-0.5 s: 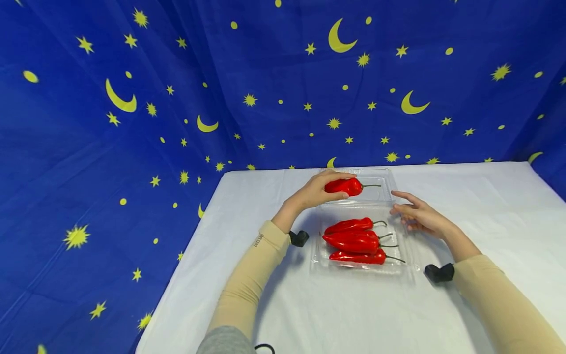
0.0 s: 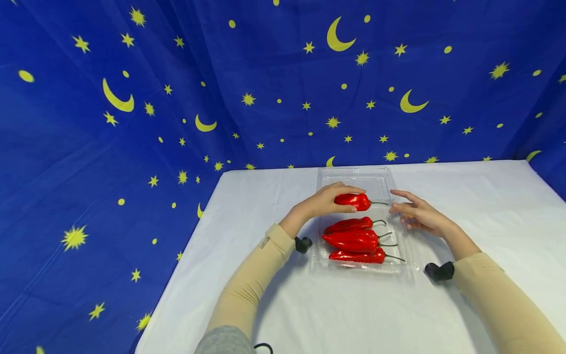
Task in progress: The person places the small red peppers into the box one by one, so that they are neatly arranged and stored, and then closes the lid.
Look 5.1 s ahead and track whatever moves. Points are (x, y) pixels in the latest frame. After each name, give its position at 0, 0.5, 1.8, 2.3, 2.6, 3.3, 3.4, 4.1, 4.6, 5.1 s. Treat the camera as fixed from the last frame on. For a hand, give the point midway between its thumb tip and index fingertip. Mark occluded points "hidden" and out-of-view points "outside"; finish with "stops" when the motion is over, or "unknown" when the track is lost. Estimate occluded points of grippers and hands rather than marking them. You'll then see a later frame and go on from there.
red pepper: (351, 202) (352, 215) (355, 223) stops
left hand: (359, 202) (361, 215) (366, 224) (363, 216) (349, 192) (313, 193) (315, 196) (317, 199) (316, 198) (315, 206)
right hand: (391, 198) (392, 198) (391, 199) (391, 199) (399, 192) (407, 199) (406, 199) (399, 203) (398, 203) (401, 210)

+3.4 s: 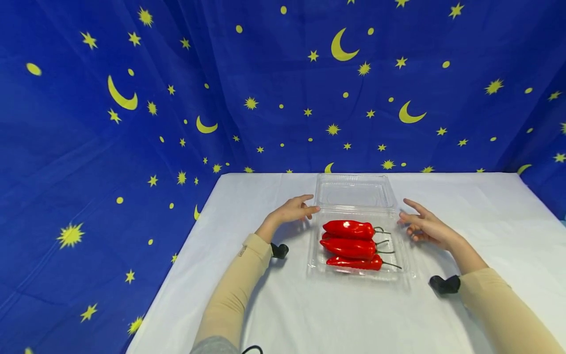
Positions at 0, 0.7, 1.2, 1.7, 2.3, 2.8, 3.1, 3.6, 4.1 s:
red pepper: (349, 229) (349, 229) (349, 229) (349, 229) (349, 229) (349, 229) (348, 232) (345, 223) (342, 210)
clear plastic clamshell box: (356, 236) (356, 233) (358, 231) (359, 239) (359, 243) (359, 243) (359, 245) (356, 235) (352, 221)
left hand: (314, 201) (316, 204) (316, 203) (314, 211) (312, 219) (310, 243) (310, 251) (308, 239) (307, 225)
right hand: (403, 207) (396, 210) (396, 210) (399, 216) (401, 221) (411, 249) (411, 260) (402, 248) (395, 233)

